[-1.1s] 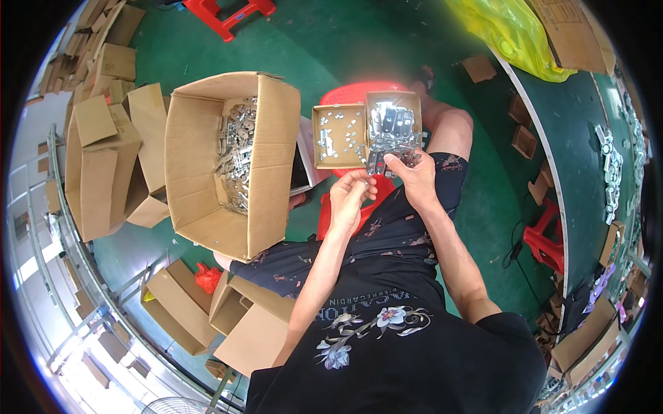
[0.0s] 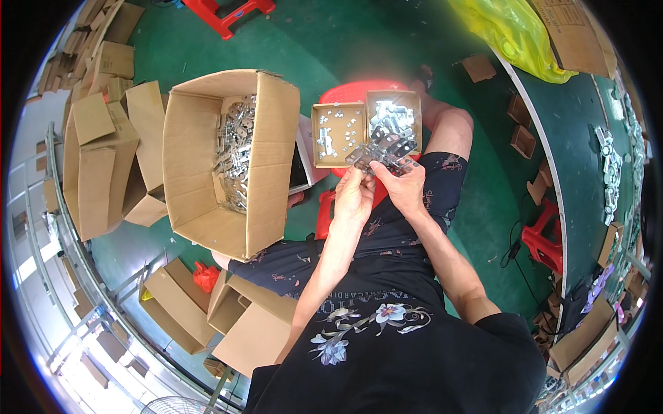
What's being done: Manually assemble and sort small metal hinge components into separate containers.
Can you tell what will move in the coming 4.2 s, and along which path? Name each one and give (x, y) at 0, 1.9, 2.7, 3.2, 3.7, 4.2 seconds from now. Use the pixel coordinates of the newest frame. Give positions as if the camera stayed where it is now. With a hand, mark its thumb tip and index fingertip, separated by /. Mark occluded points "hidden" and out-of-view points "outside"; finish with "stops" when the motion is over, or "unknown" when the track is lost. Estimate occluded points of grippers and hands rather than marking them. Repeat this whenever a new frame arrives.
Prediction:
bunch of metal hinge parts: (383, 153) (391, 151) (393, 149) (385, 156) (380, 162) (374, 169)
left hand: (361, 165)/(361, 158) (373, 171)/(375, 166) (370, 194)/(369, 188) (362, 170)/(365, 168) (358, 170)/(363, 168) (354, 172)/(359, 171)
right hand: (375, 163)/(377, 154) (382, 161)/(382, 160) (385, 160)/(386, 156) (378, 168)/(378, 166) (372, 172)/(372, 169) (367, 177)/(369, 169)

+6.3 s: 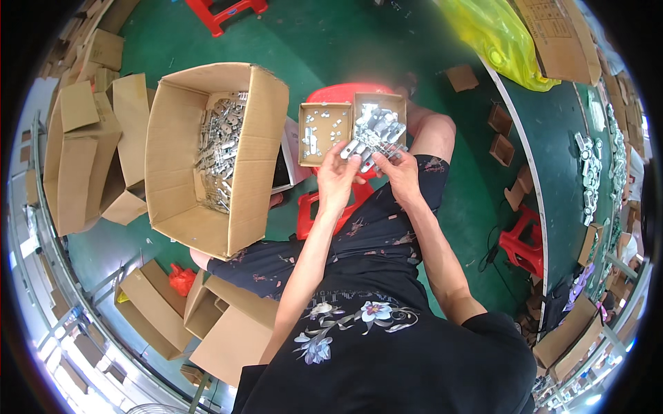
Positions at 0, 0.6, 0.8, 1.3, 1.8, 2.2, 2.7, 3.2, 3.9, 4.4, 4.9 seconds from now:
bunch of metal hinge parts: (371, 144) (376, 149) (373, 145) (365, 138) (373, 131) (376, 129) (381, 125) (387, 123) (330, 131) (340, 126) (335, 127)
left hand: (353, 154)/(346, 143) (366, 152)/(362, 139) (365, 148)/(362, 137) (354, 141)/(348, 132) (366, 126)/(365, 116) (370, 127)/(367, 118) (374, 123)/(377, 116) (379, 126)/(379, 114) (302, 123)/(318, 119) (311, 115)/(334, 116) (309, 118)/(328, 112)
right hand: (375, 154)/(375, 150) (382, 113)/(375, 126) (372, 115)/(364, 128) (382, 114)/(382, 113) (384, 124)/(378, 127) (385, 126)/(387, 124) (393, 123)/(391, 124) (401, 118)/(399, 114) (327, 137)/(329, 123) (338, 130)/(342, 123) (333, 130)/(334, 125)

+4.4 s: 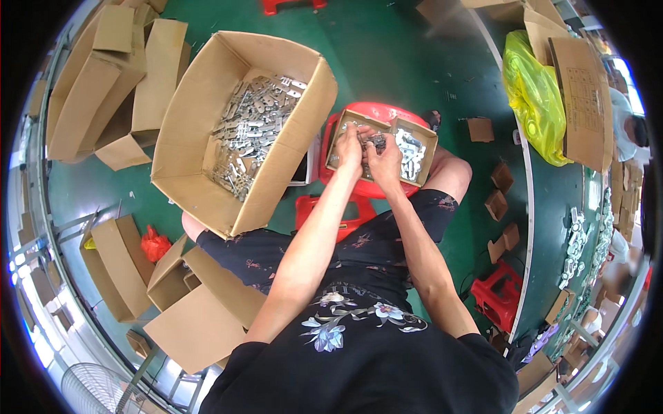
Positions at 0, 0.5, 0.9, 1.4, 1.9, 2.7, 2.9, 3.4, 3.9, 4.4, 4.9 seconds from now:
bunch of metal hinge parts: (371, 141) (366, 140) (375, 142) (383, 140) (314, 177) hidden hidden hidden hidden hidden hidden
bunch of metal hinge parts: hidden hidden hidden hidden hidden hidden hidden (220, 154) (230, 151) (326, 182) (344, 181)
left hand: (347, 121)/(367, 129) (344, 124)/(362, 124) (361, 146)/(362, 136) (359, 154)/(360, 144) (378, 208)/(376, 179) (221, 150)/(218, 135) (231, 150)/(225, 142) (208, 152)/(207, 147) (220, 164)/(219, 151) (318, 218)/(330, 205) (326, 204)/(335, 197)
right hand: (369, 144)/(374, 139) (364, 142)/(366, 138) (374, 137)/(376, 134) (375, 138)/(381, 132) (312, 185)/(316, 171) (313, 209)/(312, 197) (321, 212)/(319, 201) (322, 211)/(320, 201) (311, 191)/(306, 186) (361, 147)/(328, 141) (372, 153)/(355, 149)

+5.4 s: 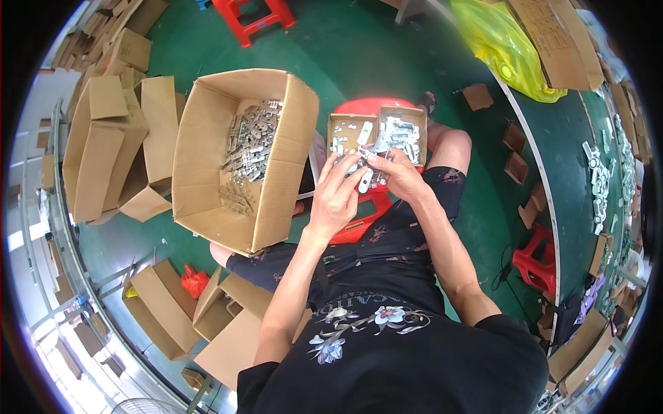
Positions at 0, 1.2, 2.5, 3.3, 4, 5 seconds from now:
bunch of metal hinge parts: (368, 160) (387, 142) (402, 145) (404, 147) (388, 155) (381, 161)
left hand: (347, 185)/(363, 166) (374, 165)/(367, 160) (389, 157)/(391, 156) (369, 156)/(369, 154) (363, 158)/(364, 154) (350, 168)/(350, 162)
right hand: (372, 158)/(363, 149) (393, 144)/(391, 139) (404, 150)/(406, 140) (405, 149)/(404, 143) (388, 160)/(389, 149) (384, 161)/(384, 156)

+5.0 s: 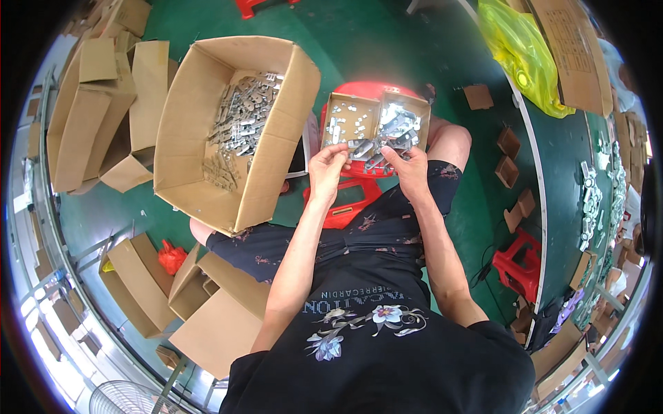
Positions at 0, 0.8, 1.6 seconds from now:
right hand: (383, 148)/(383, 143) (371, 154)/(371, 143) (370, 154)/(370, 145)

